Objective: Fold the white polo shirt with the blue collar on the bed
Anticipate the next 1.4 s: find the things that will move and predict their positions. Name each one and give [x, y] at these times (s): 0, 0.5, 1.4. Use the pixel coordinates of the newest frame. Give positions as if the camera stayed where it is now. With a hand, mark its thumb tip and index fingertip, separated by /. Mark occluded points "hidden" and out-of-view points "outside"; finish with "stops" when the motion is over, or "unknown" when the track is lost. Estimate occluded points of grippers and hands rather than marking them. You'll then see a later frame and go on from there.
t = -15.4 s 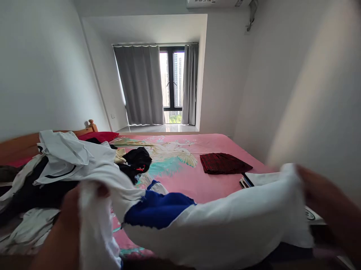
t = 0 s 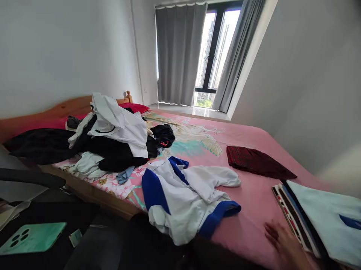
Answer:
white shirt with blue collar and blue panels: [183, 197] [183, 197] [193, 193]
left hand: outside/[274, 263] [153, 204]/[147, 203] [190, 224]/[192, 220]

